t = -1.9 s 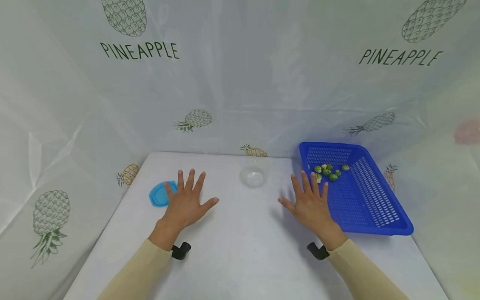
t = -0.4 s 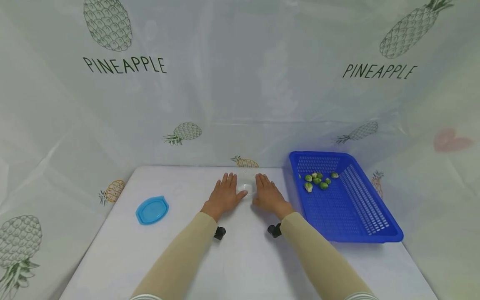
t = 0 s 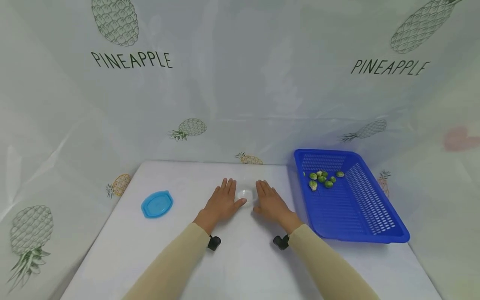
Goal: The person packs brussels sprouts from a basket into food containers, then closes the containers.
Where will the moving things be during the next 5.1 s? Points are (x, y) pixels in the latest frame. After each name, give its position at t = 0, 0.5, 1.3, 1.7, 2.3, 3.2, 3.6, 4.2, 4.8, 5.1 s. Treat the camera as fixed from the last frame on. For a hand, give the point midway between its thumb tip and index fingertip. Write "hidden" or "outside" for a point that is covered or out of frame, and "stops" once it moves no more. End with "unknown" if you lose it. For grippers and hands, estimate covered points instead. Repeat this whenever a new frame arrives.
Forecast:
clear plastic food container: (245, 193) (242, 210) (240, 214) stops
left hand: (240, 192) (235, 211) (229, 208) stops
right hand: (258, 196) (253, 215) (251, 219) (250, 219) (251, 219) (252, 219) (266, 204) (311, 164) (317, 171) (316, 176)

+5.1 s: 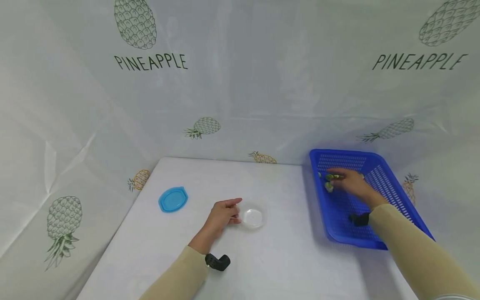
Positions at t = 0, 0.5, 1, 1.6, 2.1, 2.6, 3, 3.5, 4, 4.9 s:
pale green brussels sprout: (329, 187) (329, 187) (329, 187) (331, 179) (334, 174) (334, 171) (322, 171) (293, 180) (265, 197) (251, 205)
right hand: (333, 177) (331, 184) (331, 185) (332, 181) (337, 173) (338, 171) (327, 171) (296, 181) (267, 198) (251, 207)

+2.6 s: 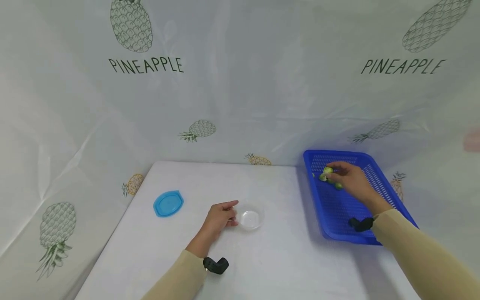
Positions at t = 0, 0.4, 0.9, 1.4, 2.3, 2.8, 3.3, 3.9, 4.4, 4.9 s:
pale green brussels sprout: (327, 171) (316, 170) (288, 180) (262, 197) (248, 206) (246, 208) (250, 212) stops
right hand: (331, 171) (320, 170) (291, 181) (263, 199) (247, 208) (246, 211) (247, 209) (249, 203) (252, 196) (274, 181)

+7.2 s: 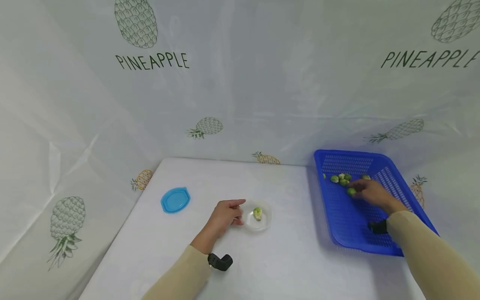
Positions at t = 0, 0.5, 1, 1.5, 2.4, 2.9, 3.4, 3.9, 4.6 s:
green brussels sprout: (351, 192) (347, 187) (342, 178) (335, 176) (320, 180) (307, 184) (292, 189) (275, 193) (257, 201)
right hand: (357, 193) (351, 187) (346, 177) (341, 175) (328, 180) (314, 184) (300, 189) (283, 193) (261, 202)

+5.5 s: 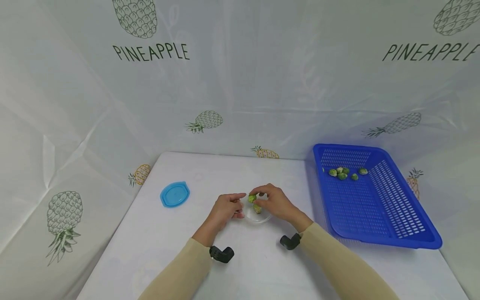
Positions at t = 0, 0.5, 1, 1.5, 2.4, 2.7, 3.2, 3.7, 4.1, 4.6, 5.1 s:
green brussels sprout: (252, 198) (250, 199) (253, 216) stops
right hand: (253, 201) (252, 203) (253, 203) (254, 197) (257, 191) (264, 185) (289, 169) (328, 154) (339, 156) (342, 162) (343, 171)

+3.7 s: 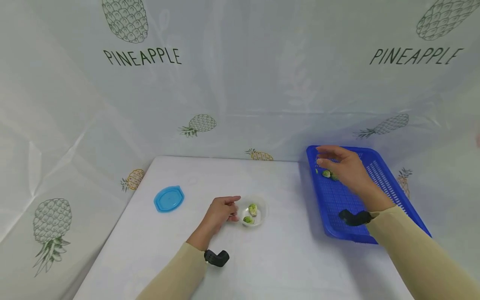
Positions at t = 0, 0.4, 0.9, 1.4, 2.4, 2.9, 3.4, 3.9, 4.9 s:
green brussels sprout: (335, 177) (335, 177) (335, 177) (335, 177) (342, 183) (338, 177) (333, 174) (331, 172) (315, 174)
right hand: (321, 155) (331, 157) (335, 162) (336, 172) (343, 185) (339, 178) (337, 175) (335, 172) (319, 174)

